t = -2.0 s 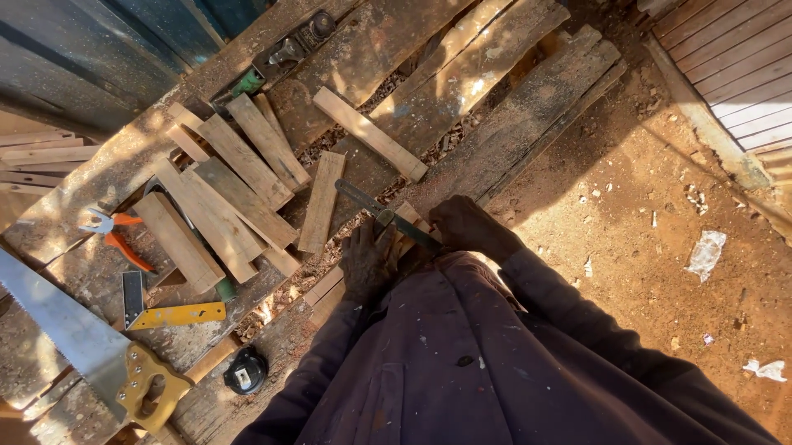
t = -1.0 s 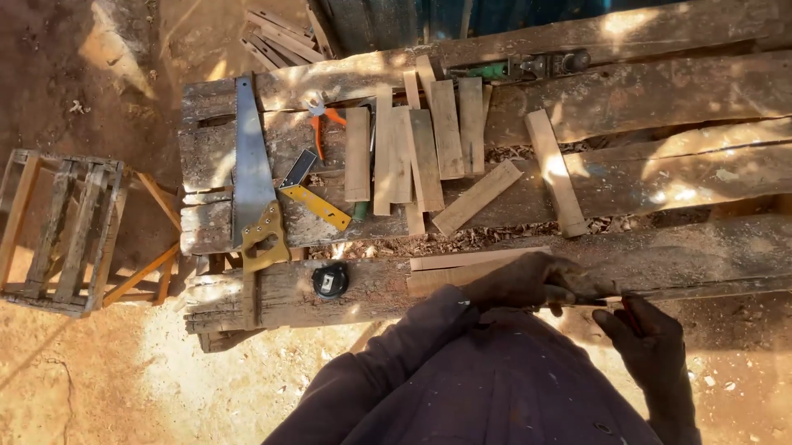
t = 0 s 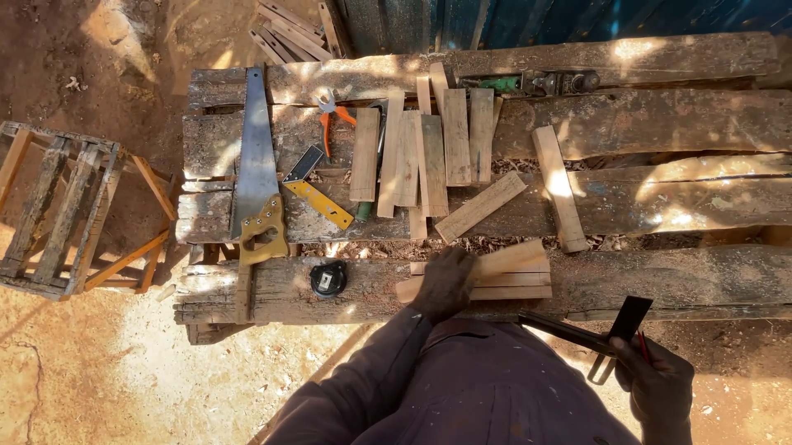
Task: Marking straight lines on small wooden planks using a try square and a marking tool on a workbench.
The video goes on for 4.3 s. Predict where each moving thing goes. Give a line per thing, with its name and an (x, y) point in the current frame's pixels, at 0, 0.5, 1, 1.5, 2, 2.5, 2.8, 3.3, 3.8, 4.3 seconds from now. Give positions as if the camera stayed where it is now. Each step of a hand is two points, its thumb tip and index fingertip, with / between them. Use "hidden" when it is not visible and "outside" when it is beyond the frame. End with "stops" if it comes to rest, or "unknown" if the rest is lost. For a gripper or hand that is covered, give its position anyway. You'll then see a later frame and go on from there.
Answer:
dark try square with slotted metal blade: (609, 345) (608, 345) (608, 355) (609, 362) (613, 362) (633, 355) (598, 332) (559, 308) (537, 297) (534, 282)
red pencil: (645, 347) (642, 343) (643, 358) (644, 366) (647, 366) (656, 362) (613, 326) (609, 339) (567, 322) (552, 305)
small wooden plank: (473, 269) (302, 188) stops
small wooden plank: (485, 293) (485, 293) (524, 284) (528, 296) (549, 295) (656, 319) (672, 331) (690, 314) (659, 284) (653, 289)
left hand: (477, 281)/(476, 259) (308, 178)/(291, 182) (494, 292)/(494, 280) (495, 323)/(486, 304) (486, 312)/(492, 280) (514, 284)/(510, 250) (544, 341)/(544, 312) (564, 319)/(541, 316) (539, 313)/(517, 294) (533, 303)/(541, 263)
right hand: (615, 344)/(616, 348) (615, 339)/(621, 352) (618, 349)/(619, 357) (617, 359)/(618, 367) (621, 355)/(623, 368) (638, 359)/(627, 360) (600, 328)/(591, 321) (589, 330)/(593, 350) (542, 323)/(547, 330) (533, 302)/(534, 307)

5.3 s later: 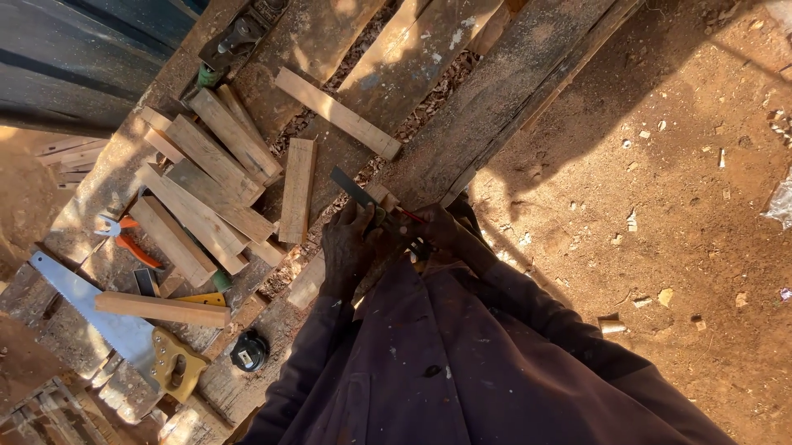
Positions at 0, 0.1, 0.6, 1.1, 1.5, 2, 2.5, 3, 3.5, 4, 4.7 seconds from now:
dark try square with slotted metal blade: (382, 215) (382, 214) (383, 213) (378, 210) (380, 212) (379, 211) (379, 211) (374, 216) (431, 209) (456, 201) (451, 207)
red pencil: (415, 216) (414, 216) hidden hidden hidden hidden hidden hidden hidden hidden (485, 215)
small wooden plank: (340, 247) (340, 247) (339, 247) (337, 253) (336, 255) (335, 252) (336, 253) (328, 258) (346, 228) (325, 253) (334, 249)
left hand: (382, 233)/(374, 205) (383, 231)/(375, 204) (383, 233)/(375, 205) (381, 232)/(374, 205) (381, 232)/(373, 205) (380, 230)/(372, 203) (382, 231)/(374, 205) (382, 231)/(369, 210) (360, 240)/(338, 218) (335, 233)/(332, 228) (358, 252)/(342, 212)
right hand: (407, 228)/(404, 228) (404, 225)/(403, 228) (404, 207)/(412, 219) (375, 189)/(369, 186) (380, 189)/(380, 197) (380, 188)/(383, 196) (402, 197)/(397, 199) (378, 234)/(389, 233) (443, 227)/(463, 236) (464, 223)/(468, 225) (463, 232)/(468, 230)

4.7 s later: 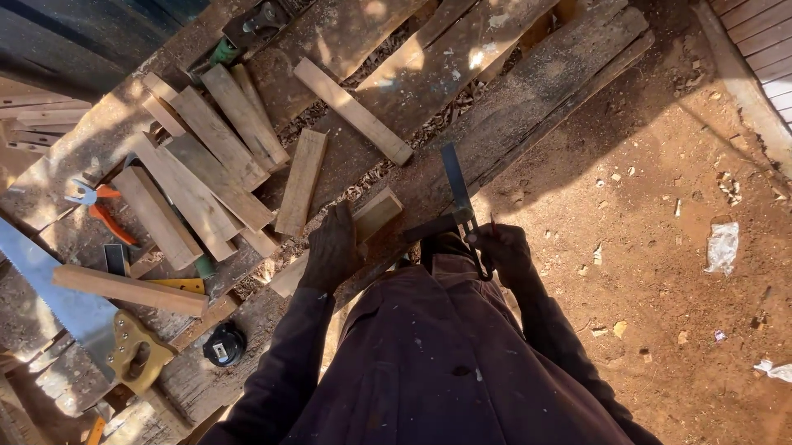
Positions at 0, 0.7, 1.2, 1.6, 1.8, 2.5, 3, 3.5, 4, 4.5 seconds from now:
dark try square with slotted metal blade: (460, 215) (456, 208) (399, 212) (363, 214) (363, 201) (373, 200) (370, 198) (374, 199) (363, 186) (367, 189)
red pencil: (493, 226) (489, 217) (448, 209) (420, 226) (419, 217) (434, 222) (430, 221) (435, 223) (409, 189) (381, 186)
small wooden plank: (338, 242) (344, 241) (337, 243) (341, 231) (337, 231) (331, 223) (329, 214) (331, 217) (331, 221) (334, 228)
left hand: (362, 248)/(351, 206) (382, 239)/(359, 206) (397, 229)/(396, 202) (366, 219)/(359, 223) (361, 207)/(345, 190) (370, 213)/(370, 192) (363, 202)/(368, 187) (364, 205)/(370, 188) (364, 208)/(371, 190) (373, 214)/(374, 194)
right hand: (469, 241)/(474, 239) (464, 230)/(469, 231) (423, 208)/(422, 219) (403, 240)/(412, 243) (401, 229)/(412, 238) (413, 234)/(418, 237) (409, 234)/(414, 236) (416, 236)/(418, 238) (414, 189)/(409, 191) (391, 188)/(377, 182)

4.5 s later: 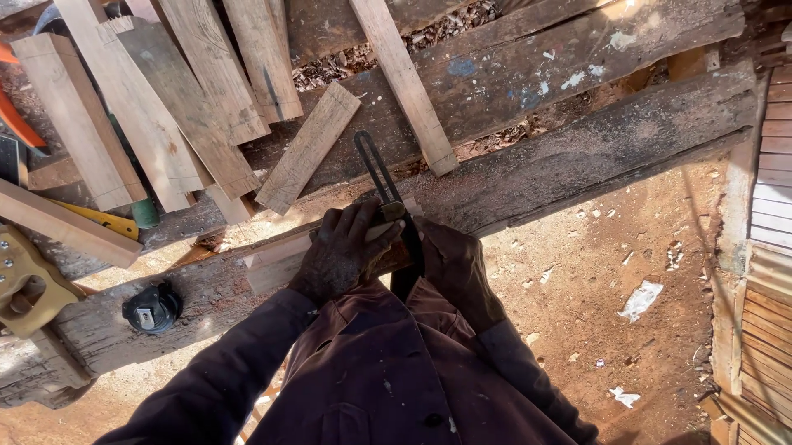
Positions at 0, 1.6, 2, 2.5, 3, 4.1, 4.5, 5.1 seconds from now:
dark try square with slotted metal blade: (392, 213) (388, 260) (450, 312) (500, 312) (518, 292) (414, 242) (408, 228) (403, 225)
red pencil: (415, 222) hidden hidden hidden hidden (451, 238) (433, 230) (432, 229)
small wooden plank: (337, 247) (352, 267) (343, 295) (333, 258) (99, 212) (336, 246) (342, 243) (340, 239)
left hand: (389, 245)/(400, 224) (409, 239)/(420, 200) (406, 281)/(413, 282) (309, 249)/(340, 257) (126, 242)/(129, 170) (375, 251)/(361, 212) (395, 263)/(403, 219) (393, 251)/(403, 216)
right hand: (426, 230)/(411, 216) (364, 280)/(359, 260) (439, 300)/(451, 307) (507, 284)/(492, 290) (523, 292)/(508, 263) (413, 247)/(420, 240) (402, 230)/(404, 223) (399, 231)/(402, 226)

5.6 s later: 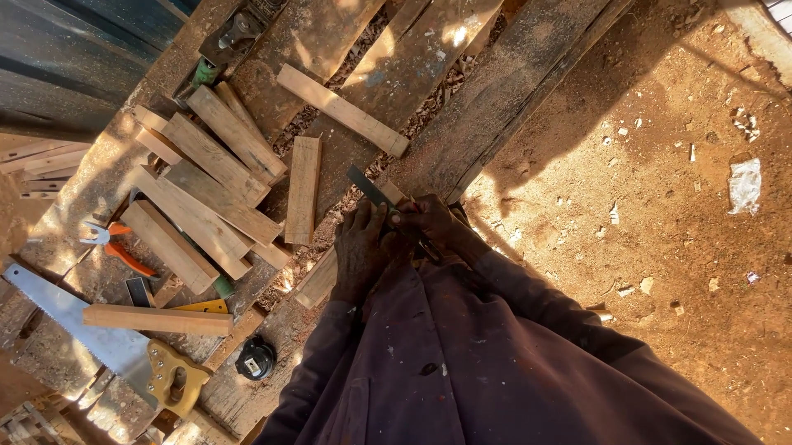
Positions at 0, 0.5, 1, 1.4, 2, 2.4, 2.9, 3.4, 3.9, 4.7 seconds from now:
dark try square with slotted metal blade: (391, 213) (390, 211) (392, 212) (391, 211) (391, 212) (389, 212) (409, 214) (475, 199) (465, 205) (446, 212)
red pencil: (415, 204) (424, 197) (414, 200) hidden hidden hidden (433, 212) (500, 199) (489, 204) (473, 209)
left hand: (394, 237)/(385, 205) (395, 236)/(386, 204) (395, 234)/(385, 203) (395, 234)/(384, 203) (395, 234)/(383, 203) (394, 234)/(383, 203) (386, 237)/(360, 214) (364, 261)/(341, 233) (343, 253)/(346, 237) (362, 263)/(344, 243)
right hand: (390, 218)/(392, 216) (409, 203)/(409, 204) (415, 204)/(406, 195) (394, 195)/(389, 195) (389, 189)/(389, 198) (415, 204)/(415, 206) (418, 222)/(424, 223) (482, 215)/(487, 215) (471, 221)/(477, 222) (452, 223)/(459, 223)

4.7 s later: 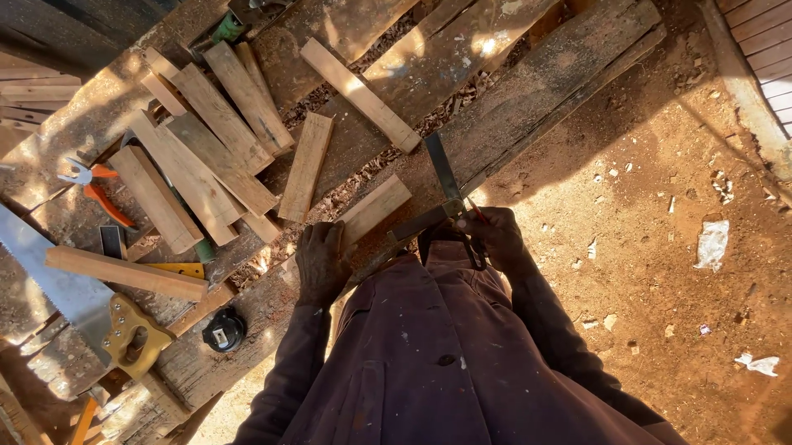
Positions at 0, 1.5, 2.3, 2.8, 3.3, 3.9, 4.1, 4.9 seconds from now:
dark try square with slotted metal blade: (450, 210) (374, 191) (377, 186) (378, 186) (369, 172) (371, 177) (372, 178) (370, 183)
red pencil: (478, 211) (422, 209) (431, 207) (432, 206) (416, 174) (388, 173) (400, 175) (446, 186)
small wooden plank: (348, 230) (339, 213) (332, 195) (334, 195) (336, 201) (338, 213) (339, 215) (340, 228)
left hand: (356, 247)/(341, 224) (368, 199)/(351, 181) (364, 186)/(372, 169) (366, 186)/(375, 169) (371, 193)/(377, 172) (378, 201)/(378, 181) (381, 203)/(378, 182) (379, 216)/(377, 187)
right hand: (455, 221)/(461, 223) (407, 216)/(416, 222) (415, 215)/(422, 222) (415, 213)/(421, 220) (426, 176)/(420, 183) (391, 168)/(380, 166) (404, 182)/(400, 188) (454, 192)/(446, 184)

